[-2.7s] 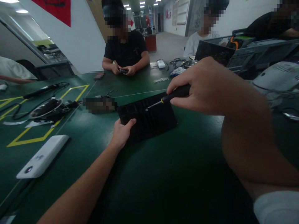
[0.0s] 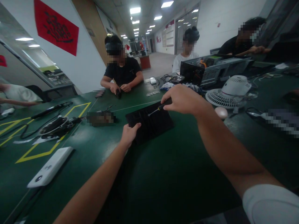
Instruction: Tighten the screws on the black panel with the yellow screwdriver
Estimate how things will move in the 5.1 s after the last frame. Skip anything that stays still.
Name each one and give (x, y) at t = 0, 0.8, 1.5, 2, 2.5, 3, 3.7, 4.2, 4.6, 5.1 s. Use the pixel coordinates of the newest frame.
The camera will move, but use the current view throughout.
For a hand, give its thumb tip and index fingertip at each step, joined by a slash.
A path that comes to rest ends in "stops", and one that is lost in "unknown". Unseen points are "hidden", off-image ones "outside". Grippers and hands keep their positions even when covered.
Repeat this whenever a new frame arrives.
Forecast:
yellow and black screwdriver: (162, 106) (176, 101) (178, 107) (181, 103) (177, 104) (176, 105) (176, 103) (176, 103) (175, 103) (180, 104)
left hand: (142, 124)/(139, 124) (154, 119)/(150, 120) (154, 119)/(153, 120) (154, 119)/(152, 120) (154, 119)/(152, 120) (154, 119)/(152, 120) (154, 119)/(151, 120) (154, 119)/(152, 120) (154, 119)/(152, 120) (155, 121)/(154, 122)
right hand: (165, 106)/(161, 104) (179, 100)/(176, 99) (179, 103)/(182, 107) (183, 101)/(185, 101) (177, 101)/(177, 104) (177, 102)/(176, 106) (179, 103)/(177, 101) (178, 103)/(177, 102) (178, 103)/(177, 102) (178, 104)/(185, 98)

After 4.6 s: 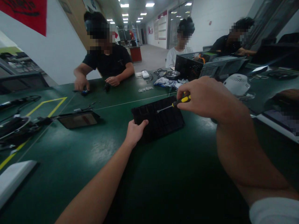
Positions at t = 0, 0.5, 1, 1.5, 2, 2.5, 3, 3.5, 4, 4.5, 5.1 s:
yellow and black screwdriver: (177, 103) (180, 103) (179, 104) (181, 101) (178, 102) (178, 101) (179, 100) (177, 101) (177, 106) (182, 98) (180, 98)
right hand: (180, 103)/(179, 101) (178, 103)/(186, 96) (179, 99)/(182, 102) (189, 102)/(185, 99) (185, 102)/(180, 99) (185, 102)/(179, 99) (185, 102)/(179, 99) (183, 102)/(180, 98) (179, 101)/(183, 101) (186, 99)/(185, 97) (184, 100)/(180, 96)

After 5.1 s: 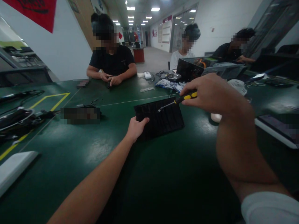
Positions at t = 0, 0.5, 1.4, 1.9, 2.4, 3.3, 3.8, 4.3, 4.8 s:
yellow and black screwdriver: (179, 100) (176, 102) (172, 104) (181, 103) (176, 103) (176, 97) (175, 96) (173, 98) (172, 99)
left hand: (149, 118)/(147, 118) (148, 120)/(145, 120) (146, 120)/(142, 120) (147, 120)/(144, 121) (147, 120)/(144, 121) (145, 116)/(141, 117) stops
right hand: (184, 101)/(179, 98) (181, 103)/(176, 100) (175, 100)/(176, 104) (186, 104)/(184, 102) (181, 104)/(179, 103) (180, 96)/(179, 97) (177, 97)/(176, 96) (176, 98)/(175, 97) (175, 99)/(174, 97)

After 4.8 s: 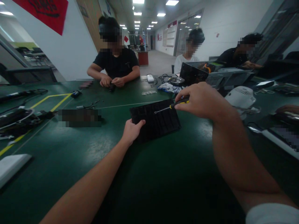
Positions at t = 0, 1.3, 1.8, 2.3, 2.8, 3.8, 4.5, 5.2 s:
right hand: (177, 105)/(176, 103) (176, 106)/(176, 105) (174, 106)/(174, 105) (176, 110)/(180, 110) (178, 107)/(178, 105) (175, 108)/(175, 106) (173, 103)/(178, 105) (180, 106)/(178, 104)

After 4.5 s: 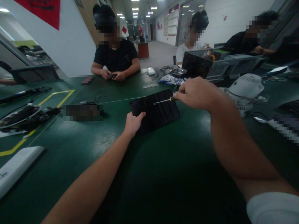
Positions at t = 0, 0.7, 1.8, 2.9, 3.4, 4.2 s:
right hand: (173, 94)/(178, 97) (180, 97)/(179, 95) (177, 98)/(177, 96) (182, 99)/(179, 96) (181, 99)/(177, 96) (177, 99)/(181, 101)

